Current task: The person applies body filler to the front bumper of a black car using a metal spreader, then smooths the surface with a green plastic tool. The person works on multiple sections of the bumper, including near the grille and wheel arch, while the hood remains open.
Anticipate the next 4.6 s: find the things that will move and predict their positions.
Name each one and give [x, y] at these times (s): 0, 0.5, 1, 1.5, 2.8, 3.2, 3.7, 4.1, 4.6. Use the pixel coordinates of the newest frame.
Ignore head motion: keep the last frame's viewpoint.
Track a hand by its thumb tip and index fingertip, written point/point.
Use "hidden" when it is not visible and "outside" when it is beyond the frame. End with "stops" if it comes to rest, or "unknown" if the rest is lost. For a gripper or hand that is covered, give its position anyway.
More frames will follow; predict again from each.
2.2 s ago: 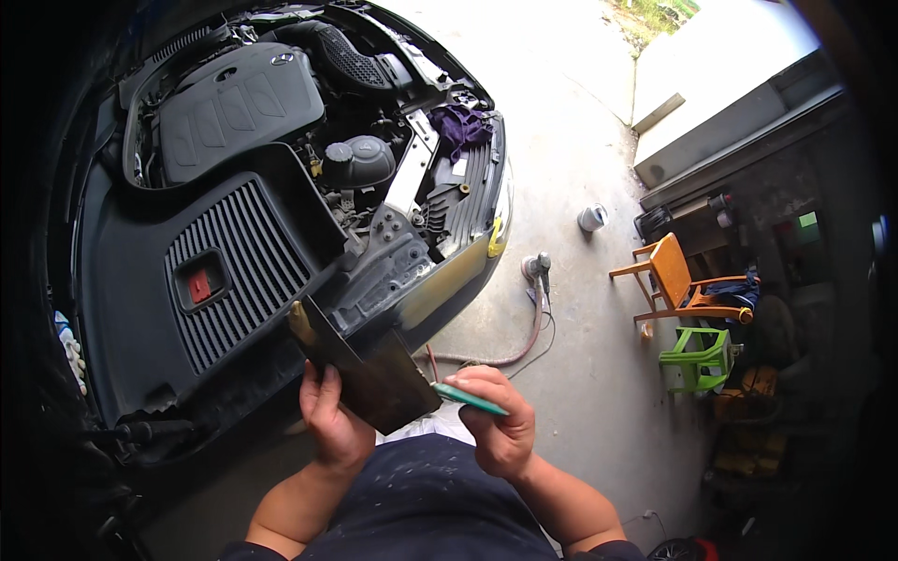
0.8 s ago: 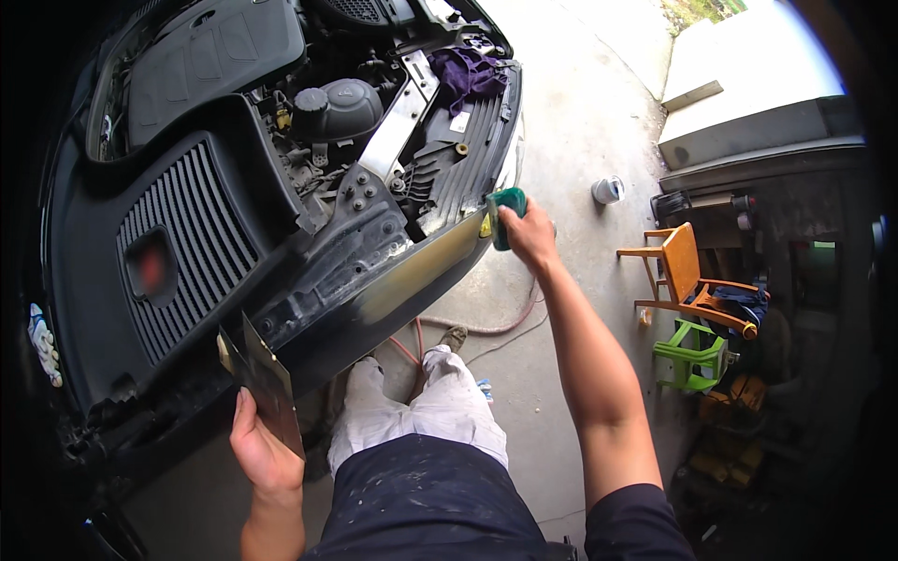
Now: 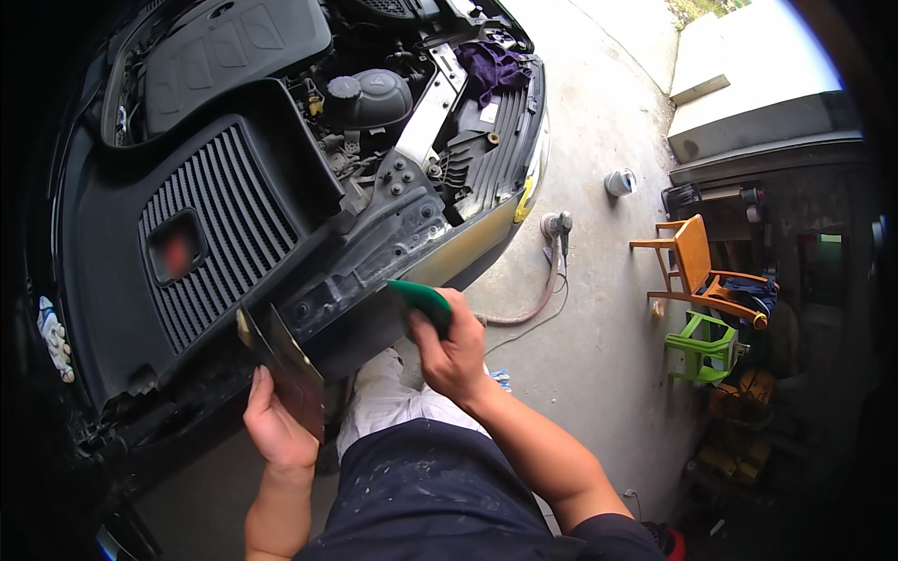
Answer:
green plastic spreader: [424, 304] [442, 408] [454, 277] [400, 305] [431, 313] [515, 356] [472, 421] [586, 375] [582, 474]
metal spreader with large filler blob: [276, 372] [302, 369] [293, 367] [292, 374] [305, 383] [298, 388] [310, 390] [327, 390] [478, 425]
thin metal spreader: [297, 356] [329, 358] [315, 367] [311, 373] [344, 391] [367, 400] [383, 397] [414, 418] hidden
left hand: [262, 365]/[273, 349] [287, 365]/[301, 348] [280, 361]/[291, 368] [276, 367]/[288, 374] [286, 381]/[297, 351] [289, 396]/[286, 359] [286, 395]/[284, 356] [317, 408]/[313, 364] [454, 446]/[463, 422]
right hand: [413, 314]/[417, 297] [436, 417]/[428, 398] [463, 297]/[462, 269] [409, 325]/[413, 290] [432, 330]/[434, 302] [524, 358]/[524, 338] [482, 429]/[476, 404] [598, 378]/[602, 352] [582, 479]/[597, 480]

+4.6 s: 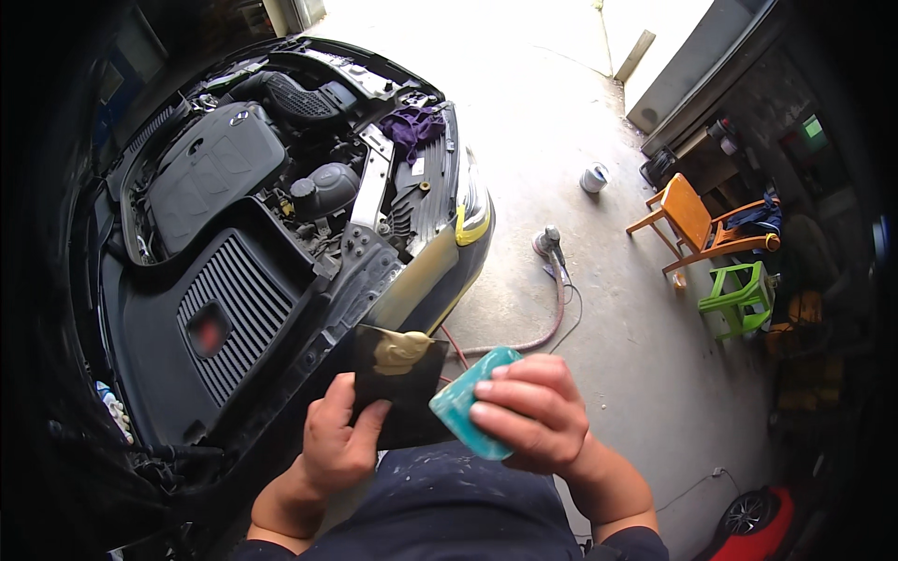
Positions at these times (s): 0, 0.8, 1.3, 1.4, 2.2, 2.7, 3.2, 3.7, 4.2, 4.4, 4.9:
green plastic spreader: [473, 403] [471, 383] [480, 349] [485, 345] [496, 382] [485, 404] [494, 396] [496, 380] [493, 379] [481, 399] [483, 384]
metal spreader with large filler blob: [397, 383] [407, 387] [340, 373] [319, 368] [341, 355] [384, 379] [354, 365] [344, 370] [356, 365] [383, 371] [320, 354]
thin metal spreader: hidden hidden [420, 413] [392, 391] [404, 360] [426, 400] [414, 375] [405, 369] [395, 378] [422, 378] [409, 351]
left hand: [384, 403]/[382, 380] [397, 406]/[394, 389] [336, 388]/[333, 348] [311, 379]/[309, 345] [321, 362]/[322, 332] [374, 369]/[389, 349] [336, 370]/[339, 340] [323, 371]/[323, 345] [341, 358]/[355, 335] [368, 365]/[384, 341] [316, 373]/[306, 340]
right hand: [491, 415]/[478, 402] [481, 413]/[461, 389] [489, 353]/[478, 326] [499, 347]/[492, 317] [493, 396]/[485, 368] [491, 405]/[481, 392] [505, 408]/[498, 374] [513, 396]/[510, 354] [519, 388]/[503, 355] [495, 411]/[474, 383] [481, 398]/[474, 367]

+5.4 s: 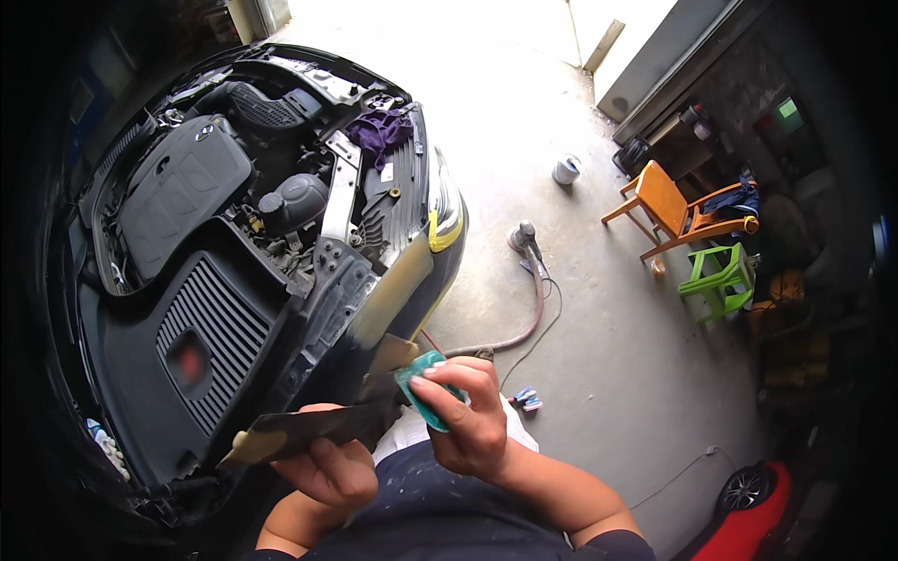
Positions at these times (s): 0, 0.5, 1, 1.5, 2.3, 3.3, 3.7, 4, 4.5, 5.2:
green plastic spreader: [427, 388] [411, 328] [438, 246] [433, 240] [407, 271] [445, 283] [437, 252] [428, 258] [354, 354] [434, 243]
metal spreader with large filler blob: [306, 432] [306, 345] [288, 367] [290, 366] [279, 372] [279, 384] [290, 377] [288, 377] [286, 379] [293, 382]
thin metal spreader: [389, 367] [351, 332] [324, 357] [328, 358] [319, 364] [315, 380] [330, 378] [328, 376] [325, 380] [336, 383]
left hand: [312, 431]/[290, 407] [293, 347]/[294, 322] [275, 366]/[277, 345] [277, 365]/[282, 345] [266, 370]/[270, 348] [263, 383]/[266, 362] [277, 375]/[280, 353] [275, 375]/[278, 354] [273, 378]/[276, 358] [281, 382]/[282, 360]
right hand: [434, 406]/[416, 379] [422, 335]/[410, 319] [439, 253]/[432, 240] [436, 248]/[426, 231] [411, 280]/[401, 263] [445, 278]/[447, 265] [436, 257]/[435, 243] [428, 265]/[426, 251] [371, 366]/[357, 342] [440, 246]/[435, 233]

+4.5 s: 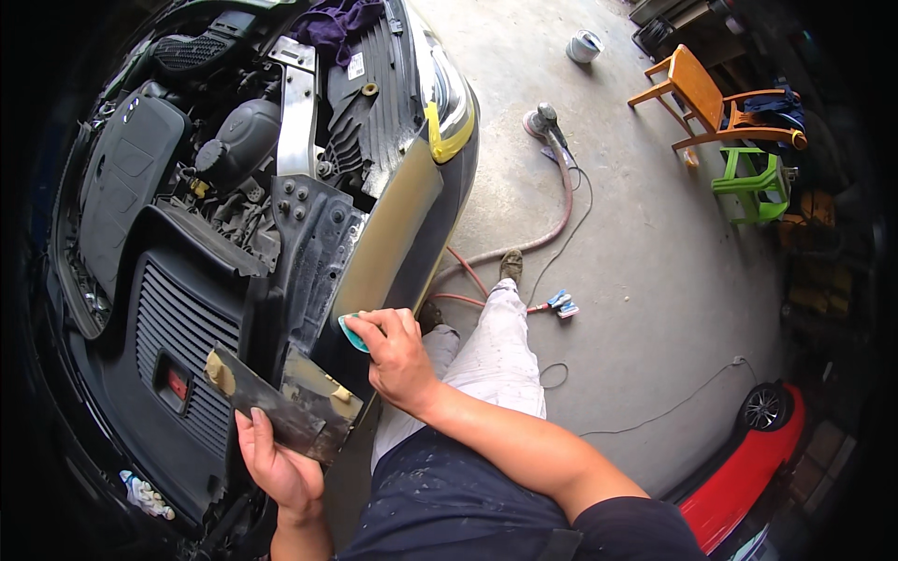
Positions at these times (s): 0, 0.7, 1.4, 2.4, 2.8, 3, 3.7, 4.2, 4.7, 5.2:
green plastic spreader: [354, 334] [440, 151] [351, 288] [455, 167] [440, 160] [408, 211] [404, 304] [407, 389] [448, 176] [401, 243]
metal spreader with large filler blob: [272, 404] [280, 409] [271, 413] [279, 418] [284, 416] [289, 416] [287, 414] [271, 429] [263, 428] [274, 413]
thin metal spreader: [321, 387] [336, 392] [328, 398] [343, 400] [346, 398] [351, 401] [357, 393] [342, 386] [328, 398] [340, 390]
left hand: [255, 410]/[253, 378] [265, 417]/[258, 383] [257, 421]/[251, 387] [270, 426]/[258, 391] [275, 424]/[264, 391] [277, 424]/[267, 392] [282, 421]/[269, 387] [273, 445]/[249, 412] [256, 441]/[239, 409] [265, 424]/[251, 391]
right hand: [379, 342]/[353, 318] [449, 155]/[439, 137] [376, 302]/[351, 269] [456, 177]/[454, 159] [443, 172]/[436, 151] [428, 229]/[407, 200] [414, 317]/[405, 295] [422, 411]/[402, 404] [454, 184]/[450, 168] [414, 258]/[404, 230]

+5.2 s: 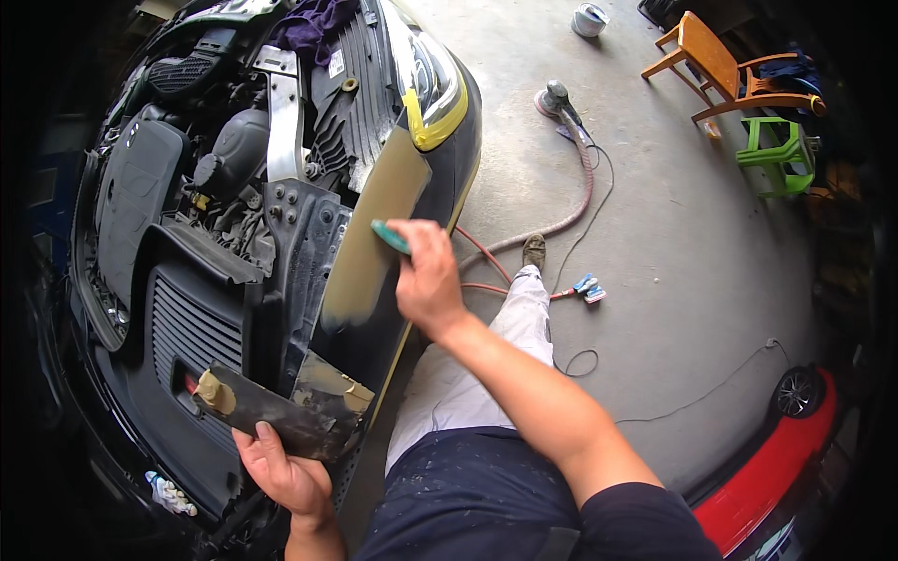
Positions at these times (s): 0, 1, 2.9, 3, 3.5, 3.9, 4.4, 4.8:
green plastic spreader: [391, 237] [444, 358] [458, 142] [459, 148] [441, 176] [407, 157] [361, 292] [351, 525]
metal spreader with large filler blob: [268, 414] [312, 398] [314, 401] [314, 400] [283, 402] [297, 453] [287, 480] [278, 493]
thin metal spreader: [333, 390] [376, 382] [349, 379] [350, 378] [308, 374] [314, 428] [306, 462] [316, 490]
left hand: [259, 424]/[246, 393] [298, 407]/[290, 370] [295, 406]/[296, 372] [294, 407]/[294, 373] [267, 414]/[263, 381] [286, 464]/[279, 443] [277, 485]/[267, 468] [278, 500]/[259, 477]
right hand: [407, 252]/[393, 224] [468, 373]/[444, 313] [454, 124]/[444, 117] [462, 128]/[451, 119] [435, 171]/[439, 169] [401, 143]/[413, 142] [349, 283]/[352, 275] [357, 527]/[326, 513]

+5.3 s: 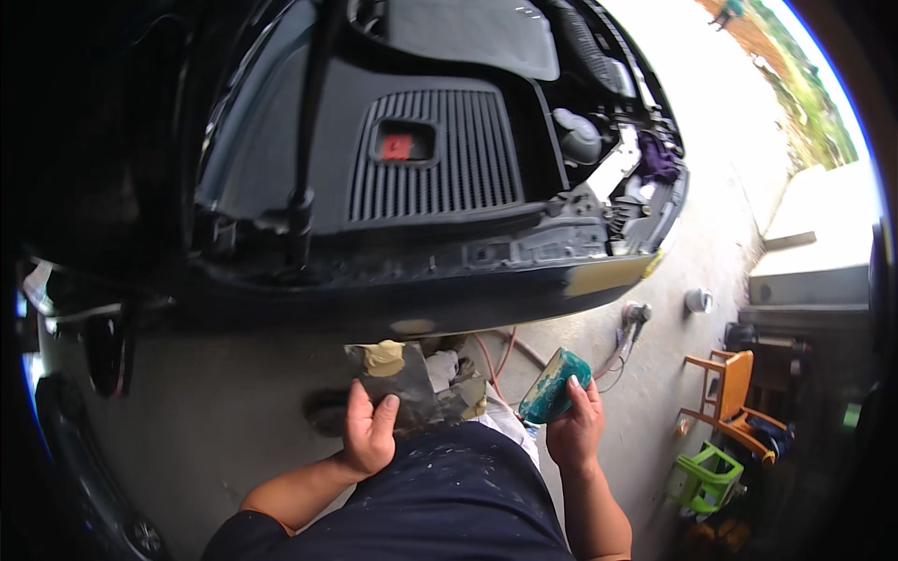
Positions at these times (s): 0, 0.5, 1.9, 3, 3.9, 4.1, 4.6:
green plastic spreader: [554, 387] [449, 402] [349, 365] [377, 389] [381, 396] [384, 398] hidden
metal spreader with large filler blob: [391, 381] [350, 469] [333, 369] [393, 374] [386, 368] [388, 365] [386, 361]
thin metal spreader: [457, 398] [411, 481] [475, 378] [402, 373] [427, 381] [398, 389] [396, 378]
left hand: [392, 400]/[388, 360] [349, 478]/[342, 451] [341, 376]/[337, 365] [383, 376]/[378, 372] [378, 378]/[375, 376] [381, 382]/[376, 380] [382, 384]/[378, 383]
right hand: [574, 378]/[569, 362] [463, 397]/[455, 387] [471, 395]/[475, 377] [425, 388]/[415, 381] [437, 388]/[431, 383] [414, 394]/[401, 392] [415, 384]/[399, 381]

